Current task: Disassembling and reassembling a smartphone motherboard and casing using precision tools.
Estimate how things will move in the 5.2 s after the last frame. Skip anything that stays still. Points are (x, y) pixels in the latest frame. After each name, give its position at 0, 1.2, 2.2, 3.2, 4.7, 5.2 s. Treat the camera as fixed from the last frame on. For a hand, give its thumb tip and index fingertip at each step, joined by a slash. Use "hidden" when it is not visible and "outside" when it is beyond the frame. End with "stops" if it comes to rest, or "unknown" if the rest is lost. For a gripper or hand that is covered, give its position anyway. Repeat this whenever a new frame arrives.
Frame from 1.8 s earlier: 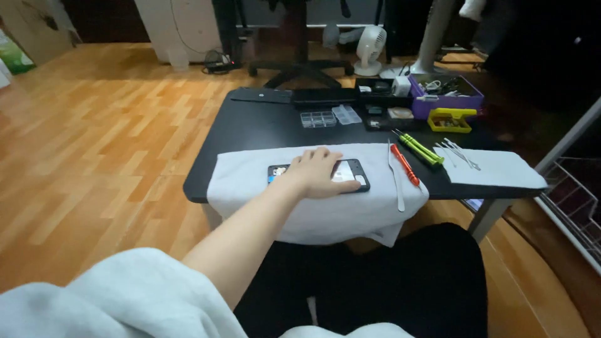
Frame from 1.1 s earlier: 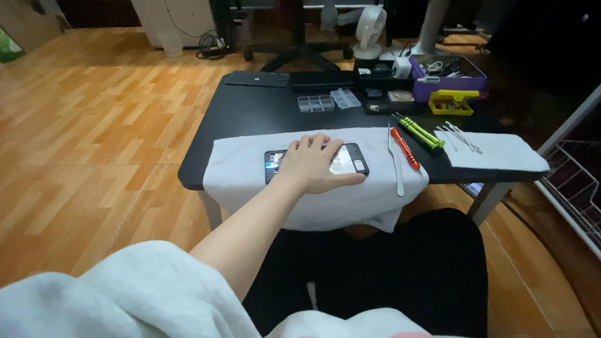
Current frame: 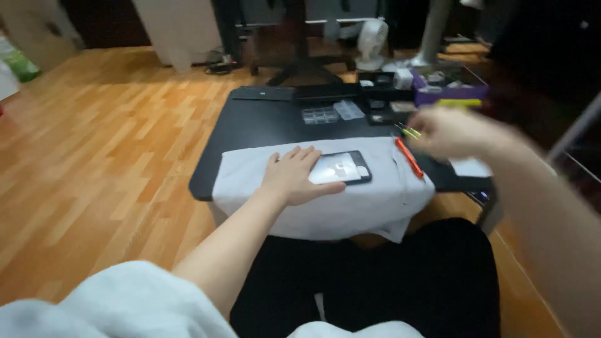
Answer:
red precision screwdriver: (408, 158) (392, 122) (358, 113) stops
opened black smartphone: (324, 170) (326, 162) (322, 154) stops
left hand: (342, 184)/(320, 151) (338, 157)/(320, 132) (310, 110)/(313, 108) (314, 110)/(314, 108) (311, 114)/(313, 113) (315, 111)/(315, 113)
right hand: (409, 141)/(409, 128) (387, 112)/(386, 117) (356, 107)/(348, 107) stops

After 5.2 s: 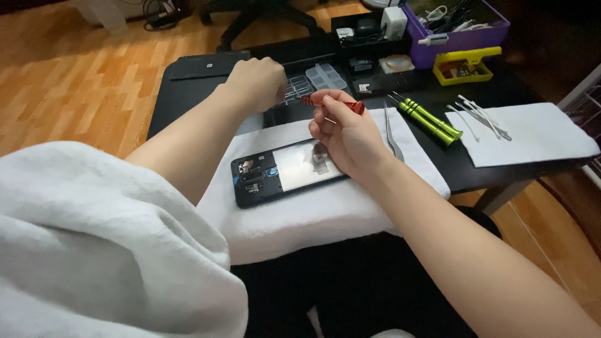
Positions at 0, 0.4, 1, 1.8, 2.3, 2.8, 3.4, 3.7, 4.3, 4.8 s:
left hand: (277, 95)/(278, 98) (277, 97)/(278, 97) (260, 95)/(273, 97) (273, 104)/(269, 93) (268, 106)/(268, 96) (267, 103)/(271, 101) (264, 109)/(266, 96) (267, 111)/(266, 102) (263, 104)/(264, 103) (264, 114)/(267, 118)
right hand: (324, 100)/(315, 97) (324, 99)/(317, 96) (323, 101)/(316, 98) (324, 100)/(318, 98) (325, 100)/(319, 98) (325, 101)/(318, 96) (323, 101)/(315, 95) (324, 105)/(314, 96) (326, 98)/(314, 89) (341, 82)/(319, 98)

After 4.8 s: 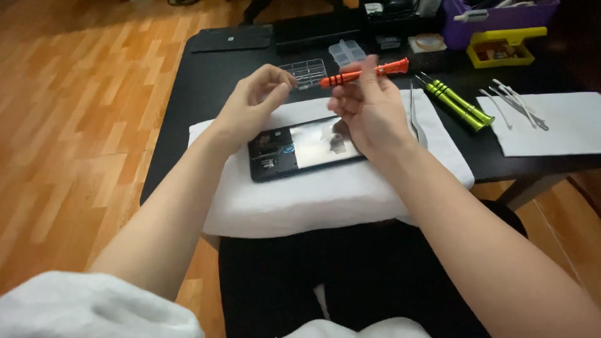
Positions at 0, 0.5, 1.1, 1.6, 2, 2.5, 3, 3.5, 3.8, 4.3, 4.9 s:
red precision screwdriver: (362, 73) (342, 74) (343, 74) (342, 75) (338, 76) (335, 77) (268, 61) (218, 77) (222, 85) (230, 86) (227, 88)
left hand: (287, 87)/(289, 91) (284, 111)/(287, 112) (284, 111)/(289, 114) (283, 111)/(289, 113) (282, 111)/(287, 114) (281, 112)/(284, 115) (248, 117)/(252, 123) (244, 130)/(245, 135) (243, 133)/(249, 136) (243, 134)/(249, 139) (249, 165)/(243, 131)
right hand: (370, 56)/(345, 73) (330, 69)/(324, 82) (333, 69)/(325, 78) (332, 70)/(325, 79) (329, 70)/(322, 81) (323, 72)/(319, 81) (253, 70)/(257, 73) (216, 96)/(213, 94) (219, 100)/(218, 99) (225, 102)/(228, 101) (224, 102)/(205, 39)

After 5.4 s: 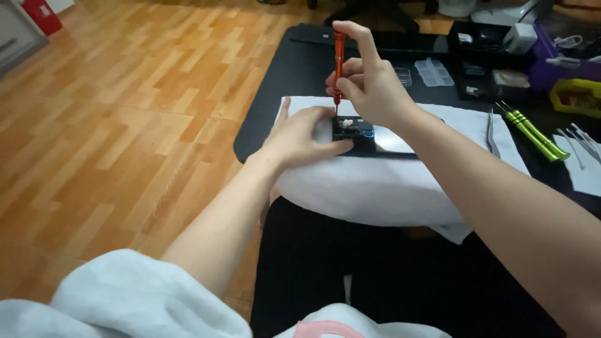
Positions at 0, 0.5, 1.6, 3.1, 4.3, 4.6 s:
right hand: (342, 80)/(337, 27) (332, 98)/(334, 31) (351, 94)/(349, 32) (324, 94)/(336, 30) (335, 92)/(323, 35) (332, 96)/(344, 30)

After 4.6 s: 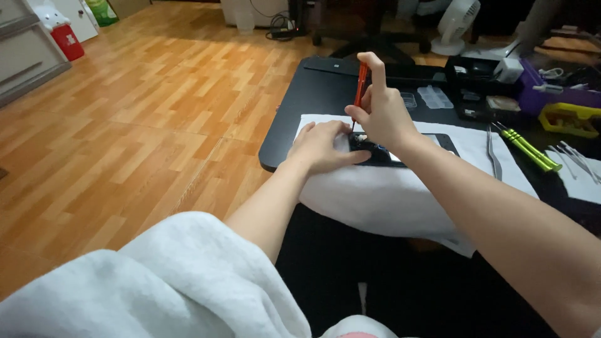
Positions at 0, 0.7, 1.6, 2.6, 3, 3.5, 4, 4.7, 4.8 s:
red precision screwdriver: (359, 92) (359, 92) (358, 93) (389, 80) (503, 106) (590, 115) (584, 120) (540, 115) (494, 120)
small silver metal plate: (470, 114) (470, 114) (470, 114) (470, 114) (470, 114) (470, 114) (474, 112) (457, 71) (427, 96)
left hand: (369, 153)/(352, 133) (369, 155)/(352, 131) (369, 155)/(352, 131) (367, 157)/(354, 125) (419, 116)/(419, 115) (466, 109)/(462, 103) (468, 111)/(467, 105) (453, 73)/(453, 72) (425, 100)/(420, 98)
right hand: (348, 111)/(361, 56) (352, 112)/(360, 57) (348, 103)/(360, 57) (379, 90)/(405, 43) (486, 108)/(510, 97) (577, 112)/(579, 103) (569, 117)/(576, 110) (520, 126)/(522, 110) (480, 120)/(478, 116)

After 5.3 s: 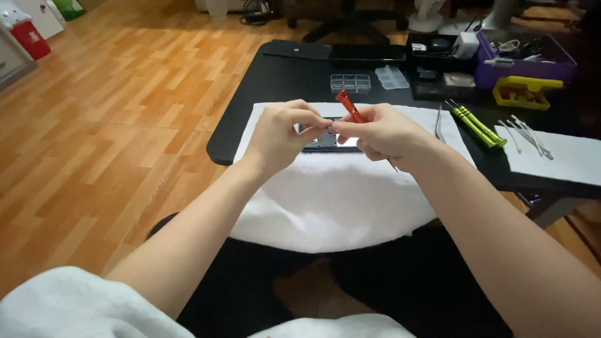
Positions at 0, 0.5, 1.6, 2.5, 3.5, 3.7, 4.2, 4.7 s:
red precision screwdriver: (361, 120) (354, 119) (311, 118) (344, 131) (338, 107) (383, 71) (324, 280) (309, 259)
small silver metal plate: (331, 128) (324, 136) (310, 140) stops
left hand: (324, 129)/(331, 122) (281, 122)/(294, 108) (299, 134)/(304, 120) (310, 138)/(302, 119) (304, 142)/(307, 113) (304, 141)/(306, 110) (260, 119)/(264, 109) (212, 144)/(217, 129)
right hand: (332, 133)/(333, 134) (329, 144)/(333, 136) (310, 133)/(297, 128) (333, 144)/(328, 139) (337, 121)/(328, 129) (371, 69)/(357, 72) (326, 283)/(333, 291) (326, 276)/(324, 279)

